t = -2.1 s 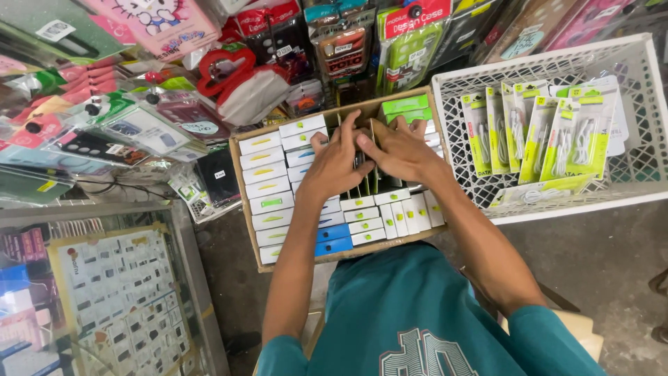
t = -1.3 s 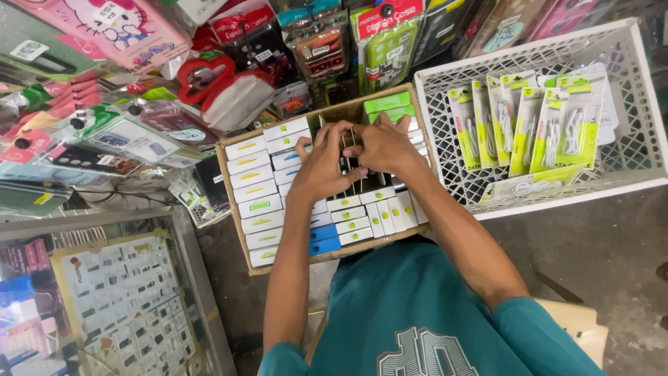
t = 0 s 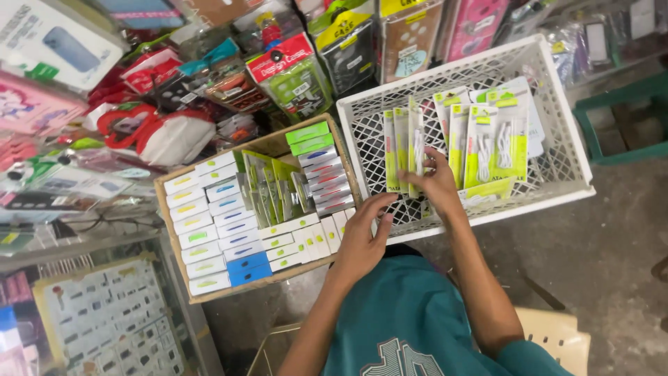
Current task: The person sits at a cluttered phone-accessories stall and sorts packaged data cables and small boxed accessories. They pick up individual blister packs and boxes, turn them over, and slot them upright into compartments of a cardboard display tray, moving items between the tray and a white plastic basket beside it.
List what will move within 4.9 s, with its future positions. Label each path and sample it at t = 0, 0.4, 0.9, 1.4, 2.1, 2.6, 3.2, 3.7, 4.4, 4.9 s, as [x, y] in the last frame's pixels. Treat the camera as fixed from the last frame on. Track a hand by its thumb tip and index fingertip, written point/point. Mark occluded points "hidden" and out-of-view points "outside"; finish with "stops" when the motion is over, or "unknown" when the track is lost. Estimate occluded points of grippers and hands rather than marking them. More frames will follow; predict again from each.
green and white data cable blister pack: [415, 144] [376, 163] [352, 158] [322, 152] [231, 175] [264, 190] [268, 191] [273, 188] [237, 162] [243, 177]
left hand: [391, 216]/[395, 195] [384, 193]/[373, 168] [355, 194]/[345, 157] [251, 188]/[258, 172] [256, 202]/[242, 180] [264, 225]/[235, 171] [270, 236]/[250, 182] [268, 234]/[239, 173] [278, 198]/[243, 167] [273, 198]/[244, 164]
right hand: [401, 176]/[422, 152] [381, 218]/[399, 162] [364, 223]/[383, 171] [345, 201]/[374, 158] [235, 176]/[236, 141] [252, 169]/[254, 150] [258, 175]/[258, 157] [258, 156]/[261, 140] [237, 133]/[238, 125] [248, 158]/[250, 147]

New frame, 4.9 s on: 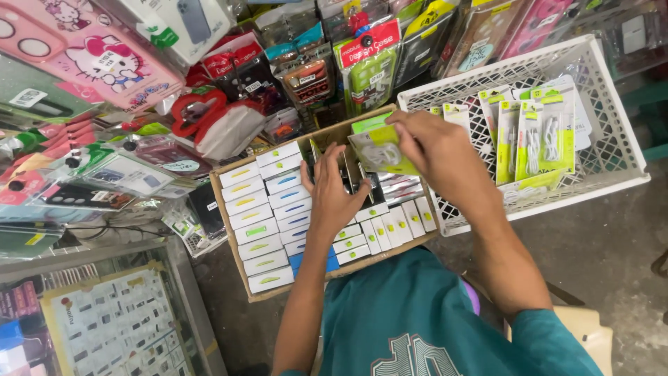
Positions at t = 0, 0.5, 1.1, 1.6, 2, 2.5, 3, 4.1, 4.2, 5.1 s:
green and white data cable blister pack: [384, 150] [359, 157] [356, 133] [368, 120] [367, 122] [350, 160] [357, 148] [353, 176] stops
green and white data cable blister pack: [457, 119] [457, 119] [457, 119] [457, 119] [457, 119] [457, 119] [457, 119] [457, 119] [455, 145] [480, 145]
left hand: [368, 183]/[342, 147] [370, 183]/[341, 147] [351, 186]/[329, 149] [351, 187]/[335, 159] [350, 187]/[335, 162] [355, 190]/[332, 151] [353, 191]/[332, 146] [354, 178]/[344, 145] [355, 177]/[344, 145] [481, 171]/[468, 150]
right hand: [399, 130]/[396, 119] [360, 142]/[359, 132] [384, 125]/[353, 106] [391, 123]/[372, 133] [379, 139]/[364, 147] [363, 176]/[343, 177] [386, 168]/[360, 172] [463, 149]/[469, 133] [448, 166]/[471, 144] [474, 195]/[513, 148]

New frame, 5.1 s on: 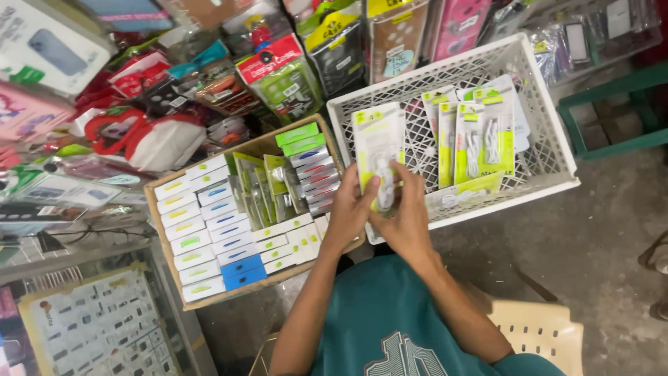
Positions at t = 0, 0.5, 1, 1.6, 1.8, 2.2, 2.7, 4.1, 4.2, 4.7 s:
green and white data cable blister pack: [380, 155] [370, 162] [259, 197] [62, 223] outside outside [39, 174] outside outside [79, 177]
left hand: [377, 182]/[370, 160] [367, 180]/[365, 164] [289, 205]/[256, 169] [197, 202]/[201, 179] [203, 200]/[203, 177] [210, 192]/[207, 169] [210, 193]/[205, 170] [213, 192]/[211, 171] [221, 193]/[209, 169] [234, 207]/[215, 168]
right hand: [372, 207]/[400, 160] [385, 204]/[395, 166] [302, 224]/[321, 199] [241, 180]/[265, 161] [193, 149]/[197, 117] [161, 131]/[155, 95] [172, 155]/[165, 121] [168, 135]/[163, 116] [168, 136]/[163, 118] [198, 141]/[194, 121]

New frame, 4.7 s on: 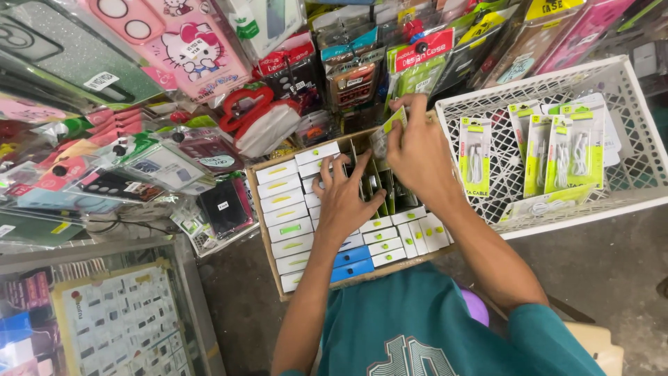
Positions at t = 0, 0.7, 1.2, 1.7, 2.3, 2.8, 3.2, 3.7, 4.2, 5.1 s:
green and white data cable blister pack: [387, 136] [390, 137] [432, 114] [431, 115] [411, 151] [417, 161] [428, 175] [428, 175] hidden hidden
green and white data cable blister pack: [475, 157] [475, 157] [475, 157] [475, 157] [475, 157] [475, 157] [475, 157] [552, 151] [580, 118] [512, 120]
left hand: [385, 196]/[369, 155] [386, 197]/[370, 162] [407, 183]/[378, 143] [407, 177]/[397, 144] [407, 178]/[395, 137] [411, 173]/[397, 136] [411, 177]/[410, 138] [399, 170]/[385, 135] [412, 162]/[385, 119] [409, 190]/[406, 151]
right hand: [396, 123]/[400, 102] [408, 130]/[395, 107] [439, 117]/[431, 94] [426, 129]/[419, 105] [400, 135]/[399, 118] [409, 156]/[405, 117] [489, 133]/[504, 120] [476, 177]/[514, 155] [496, 183]/[524, 125] [494, 152]/[487, 136]

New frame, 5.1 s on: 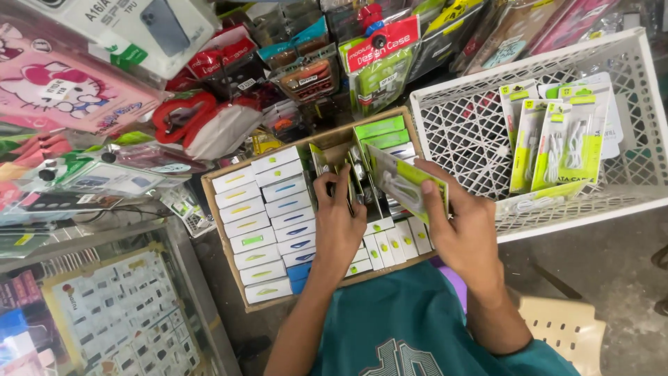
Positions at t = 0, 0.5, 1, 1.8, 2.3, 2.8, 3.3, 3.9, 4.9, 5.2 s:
green and white data cable blister pack: [406, 183] [389, 164] [367, 158] [352, 149] [412, 182] [438, 154] [377, 186] [359, 164] [359, 173] [358, 179]
left hand: [355, 207]/[349, 167] [378, 201]/[358, 158] [369, 201]/[350, 159] [370, 204]/[348, 162] [374, 206]/[356, 158] [372, 206]/[353, 158] [370, 206]/[347, 156] [370, 205]/[343, 157] [376, 201]/[337, 154] [354, 170]/[339, 144]
right hand: [428, 179]/[424, 158] [401, 140]/[394, 131] [384, 138]/[385, 129] [385, 139]/[379, 123] [460, 198]/[416, 181] [496, 181]/[458, 156] [431, 195]/[379, 195] [355, 194]/[343, 140] [375, 176]/[354, 149] [366, 173]/[367, 116]

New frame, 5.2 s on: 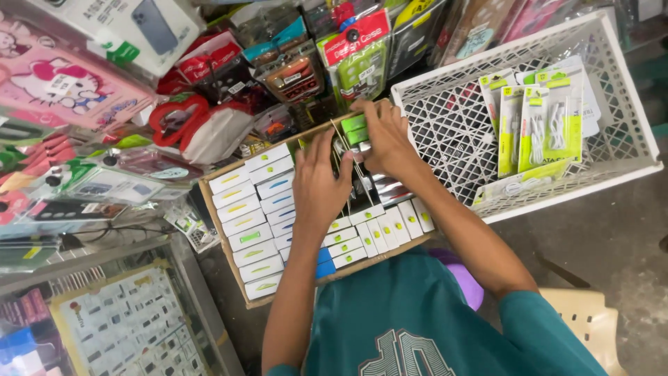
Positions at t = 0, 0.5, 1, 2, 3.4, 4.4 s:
left hand: [347, 152]/[333, 129] [356, 160]/[334, 128] [347, 187]/[326, 148] [359, 198]/[343, 209] [330, 214]/[332, 205] [345, 189]/[337, 174]
right hand: [361, 158]/[358, 103] [445, 148]/[452, 124] [445, 173]/[443, 160] [448, 170]/[447, 158] [359, 214]/[360, 189] [362, 191]/[367, 168]

